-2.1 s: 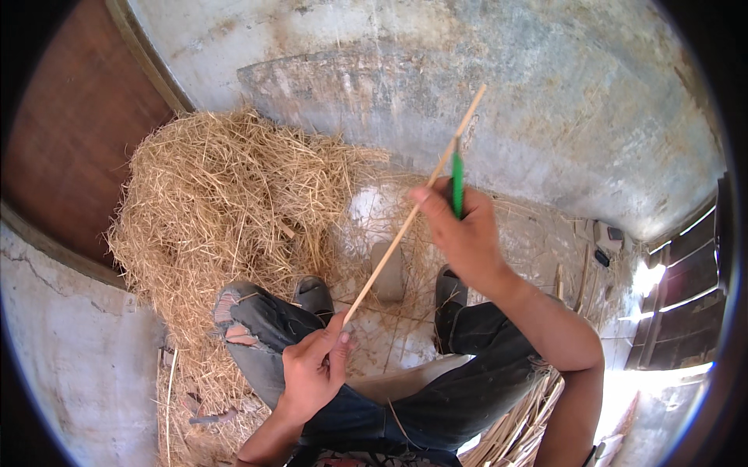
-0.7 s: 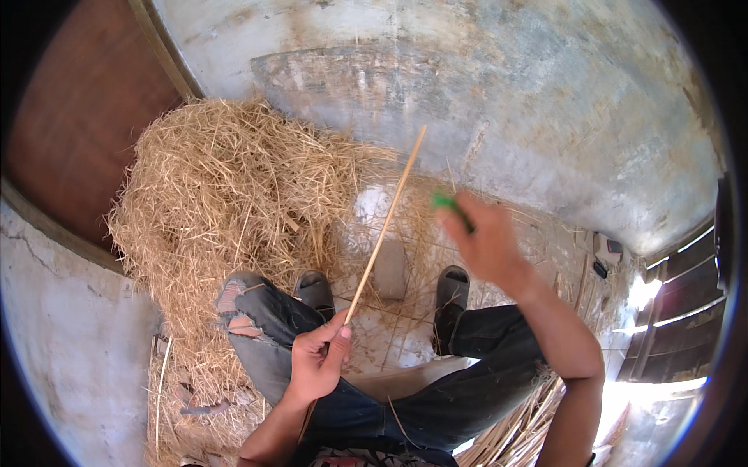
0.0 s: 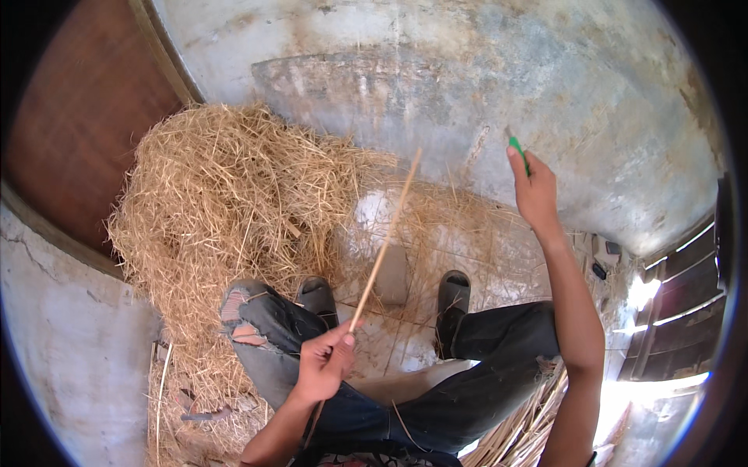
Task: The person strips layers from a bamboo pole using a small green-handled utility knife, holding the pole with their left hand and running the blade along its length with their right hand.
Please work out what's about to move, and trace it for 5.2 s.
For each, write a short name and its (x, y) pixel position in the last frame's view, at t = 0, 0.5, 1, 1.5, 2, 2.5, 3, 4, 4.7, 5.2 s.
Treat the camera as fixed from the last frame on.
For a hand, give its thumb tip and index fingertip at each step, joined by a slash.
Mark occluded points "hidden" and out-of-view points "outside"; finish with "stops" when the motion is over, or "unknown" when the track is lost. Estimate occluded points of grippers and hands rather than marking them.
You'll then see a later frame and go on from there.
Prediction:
thin bamboo strip: (366, 294) (366, 269) (363, 284) (384, 302) (361, 258) (364, 268) (352, 256) (352, 268) (357, 278) (362, 273)
green-handled utility knife: (520, 155) (397, 270) (420, 240) (516, 147) (452, 182) (480, 146) (413, 199) (409, 217) (415, 206) (426, 207)
left hand: (351, 337)/(361, 317) (355, 301)/(360, 281) (350, 326)/(353, 304) (355, 335)/(364, 317) (348, 275)/(368, 271) (341, 292)/(364, 288) (345, 276)/(344, 255) (346, 281)/(352, 286) (346, 296)/(363, 305) (349, 294)/(348, 316)
right hand: (506, 152)/(508, 168) (391, 281)/(413, 270) (415, 248)/(432, 246) (497, 148)/(504, 170) (435, 189)/(445, 193) (465, 146)/(474, 162) (400, 203)/(422, 212) (396, 226)/(421, 228) (412, 204)/(426, 208) (417, 211)/(434, 216)

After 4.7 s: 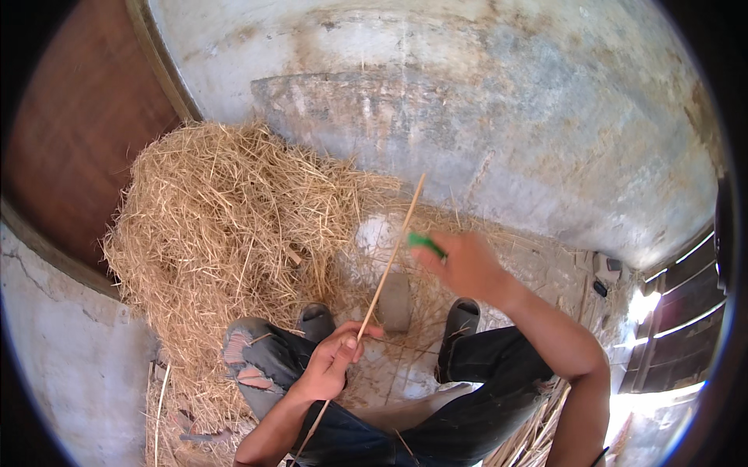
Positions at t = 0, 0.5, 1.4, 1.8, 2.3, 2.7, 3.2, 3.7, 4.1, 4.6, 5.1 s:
thin bamboo strip: (367, 320) (373, 315) (391, 318) (389, 314) (364, 315) (368, 314) (370, 325) (360, 332) (367, 320) (373, 323) (362, 328)
green-handled utility knife: (427, 244) (439, 246) (487, 197) (454, 227) (391, 310) (426, 245) (494, 202) (414, 257) (419, 280) (466, 218) (410, 270)
left hand: (356, 340)/(373, 346) (360, 338)/(358, 357) (371, 351)/(367, 361) (370, 347)/(364, 363) (356, 335)/(361, 351) (361, 330)/(358, 352) (355, 347)/(365, 362) (353, 340)/(361, 361) (359, 339)/(359, 356) (357, 344)/(363, 360) (359, 341)/(352, 365)
right hand: (424, 244)/(437, 245) (430, 251)/(446, 254) (466, 202)/(462, 216) (426, 244)/(430, 252) (381, 323)/(410, 311) (414, 251)/(441, 252) (482, 202)/(489, 220) (408, 264)/(427, 266) (409, 291)/(432, 288) (447, 225)/(461, 234) (403, 276)/(423, 274)

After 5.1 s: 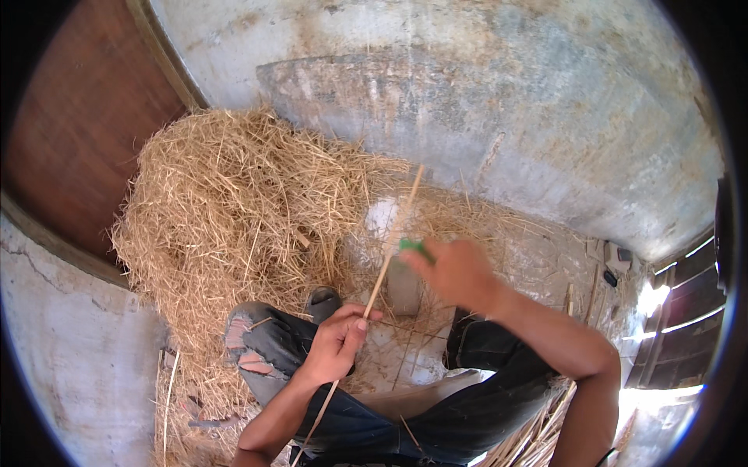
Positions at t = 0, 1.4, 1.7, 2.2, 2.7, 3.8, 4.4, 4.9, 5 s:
thin bamboo strip: (368, 311) (415, 287) (407, 283) (432, 271) (441, 256) (422, 232) (422, 230) (406, 230) (408, 227)
green-handled utility knife: (418, 251) (470, 210) (443, 242) (502, 187) (498, 183) (448, 222) (422, 256) (423, 285) (436, 254)
left hand: (365, 323)/(358, 348) (384, 336)/(374, 354) (375, 330)/(369, 356) (385, 341)/(382, 355) (387, 341)/(392, 341) (372, 333)/(382, 319) (371, 332)/(381, 317) (366, 326)/(376, 312) (368, 325)/(375, 311)
right hand: (411, 256)/(432, 256) (445, 217)/(442, 230) (411, 261)/(414, 267) (471, 190)/(470, 210) (471, 191)/(471, 210) (444, 234)/(454, 246) (424, 258)/(435, 270) (416, 273)/(437, 297) (421, 258)/(436, 284)

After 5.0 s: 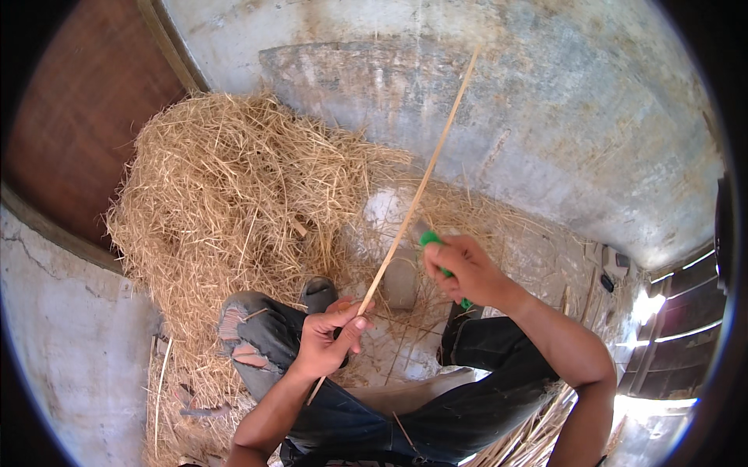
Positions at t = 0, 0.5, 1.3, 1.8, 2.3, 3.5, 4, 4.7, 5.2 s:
thin bamboo strip: (408, 221) (421, 227) (417, 219) (407, 222) (410, 221) (421, 211) (420, 212) (388, 213) (398, 224)
green-handled utility knife: (437, 251) (410, 294) (433, 230) (401, 277) (404, 271) (424, 257) (398, 281) (403, 262) (415, 251)
left hand: (363, 321)/(371, 306) (369, 318)/(374, 303) (367, 318)/(377, 304) (364, 318)/(373, 300) (365, 320)/(372, 304) (378, 317)/(380, 299) (376, 315)/(379, 301) (353, 303)/(366, 290) (361, 311)/(375, 298)
right hand: (422, 255)/(436, 281) (402, 304)/(399, 294) (430, 237)/(443, 257) (405, 271)/(424, 285) (406, 270)/(420, 282) (398, 274)/(403, 268) (389, 294)/(399, 279) (401, 271)/(408, 272) (404, 271)/(415, 278)

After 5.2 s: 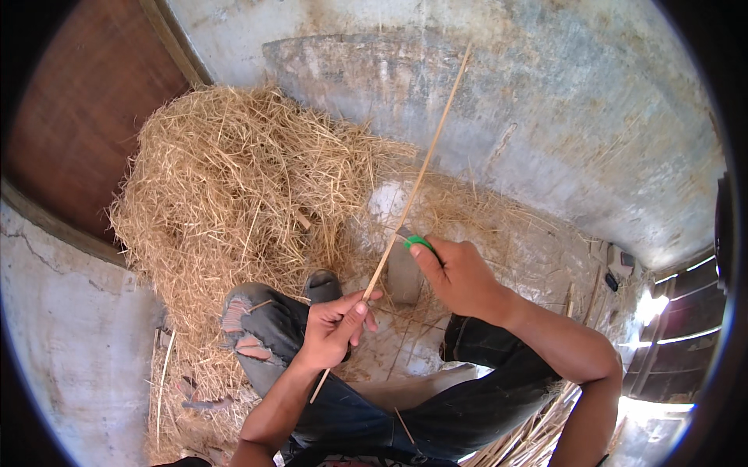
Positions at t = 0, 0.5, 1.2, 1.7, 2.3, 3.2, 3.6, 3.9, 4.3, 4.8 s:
green-handled utility knife: (420, 245) (410, 252) (395, 272) (391, 280) (392, 287) (428, 229) (418, 239) (405, 260) (396, 281) (394, 283)
right hand: (409, 266)/(420, 273) (403, 266)/(414, 273) (395, 276)/(405, 283) (392, 280)/(394, 281) (394, 281)/(403, 288) (419, 242)/(429, 256) (410, 257)/(412, 266) (401, 266)/(398, 266) (394, 286)/(398, 290) (395, 283)/(400, 287)

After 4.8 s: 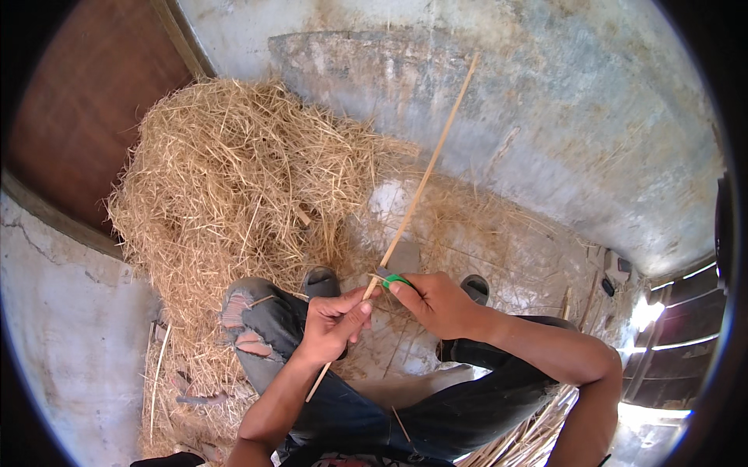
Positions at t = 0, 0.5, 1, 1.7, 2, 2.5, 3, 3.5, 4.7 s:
thin bamboo strip: (407, 221) (403, 217) (406, 216) (415, 212) (377, 207) (416, 202) (414, 210) (409, 206) (455, 278)
green-handled utility knife: (396, 281) (394, 282) (393, 283) (401, 271) (429, 238) (412, 256) (427, 239) (407, 274) (579, 184)
left hand: (368, 306)/(377, 291) (366, 306)/(376, 289) (369, 306)/(376, 287) (379, 301)/(376, 282) (359, 292)/(361, 274) (379, 305)/(377, 277) (382, 310)/(380, 291) (376, 306)/(377, 286) (347, 380)/(357, 367)
right hand: (398, 281)/(402, 286) (396, 279)/(397, 286) (393, 287)/(393, 295) (390, 293)/(393, 284) (407, 272)/(416, 258) (386, 283)/(392, 272) (411, 248)/(424, 256) (398, 286)/(426, 282) (571, 175)/(571, 200)

